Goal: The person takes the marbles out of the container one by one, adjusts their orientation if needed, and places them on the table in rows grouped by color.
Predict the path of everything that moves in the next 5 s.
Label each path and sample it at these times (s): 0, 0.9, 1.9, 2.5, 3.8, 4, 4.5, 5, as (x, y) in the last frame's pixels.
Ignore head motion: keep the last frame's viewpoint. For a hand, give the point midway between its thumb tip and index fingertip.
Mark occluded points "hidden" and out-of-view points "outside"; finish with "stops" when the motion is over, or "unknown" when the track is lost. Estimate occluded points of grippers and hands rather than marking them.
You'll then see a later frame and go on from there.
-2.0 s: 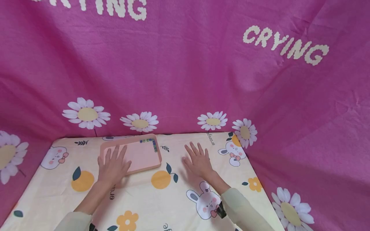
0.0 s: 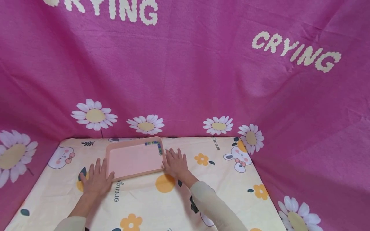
pink rectangular tray: (136, 158) (135, 158) (142, 158) (149, 157) (167, 161) stops
left hand: (115, 164) (111, 165) (119, 164) (127, 163) (144, 165) unknown

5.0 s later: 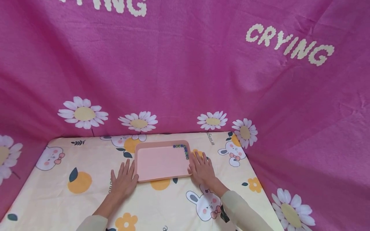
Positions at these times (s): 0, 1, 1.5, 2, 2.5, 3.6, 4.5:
green glass marble: (187, 158) (187, 158) (187, 158) (187, 158) (187, 158) hidden (180, 152)

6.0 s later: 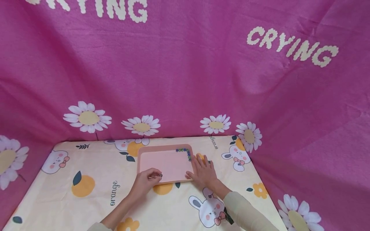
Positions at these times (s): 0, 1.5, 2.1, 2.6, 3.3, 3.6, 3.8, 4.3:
green glass marble: (161, 176) (148, 196) (145, 196) (145, 196) hidden hidden hidden hidden
left hand: (165, 173) (152, 192) (150, 192) (149, 192) (163, 177) (175, 168) (179, 164) (186, 159)

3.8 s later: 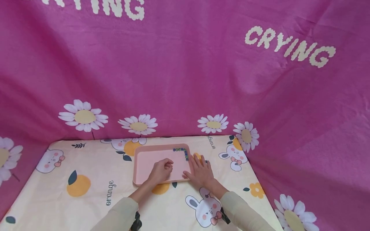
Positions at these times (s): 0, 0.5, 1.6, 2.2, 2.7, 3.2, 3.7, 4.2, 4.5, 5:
green glass marble: (186, 154) (186, 154) (186, 154) hidden hidden hidden (185, 154) (183, 153) (180, 156) (174, 172)
left hand: (176, 164) (183, 159) (188, 155) (189, 154) (189, 153) (190, 153) (189, 153) (187, 153) (184, 155) (177, 170)

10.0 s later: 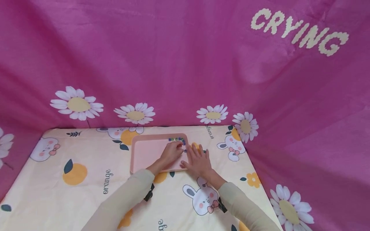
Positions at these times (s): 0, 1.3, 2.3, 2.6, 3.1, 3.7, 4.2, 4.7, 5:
green glass marble: (180, 139) hidden hidden hidden hidden (182, 137) (167, 147) (159, 171) (160, 178)
left hand: (185, 145) (187, 141) (187, 140) (187, 140) (188, 141) (186, 138) (172, 146) (163, 168) (164, 175)

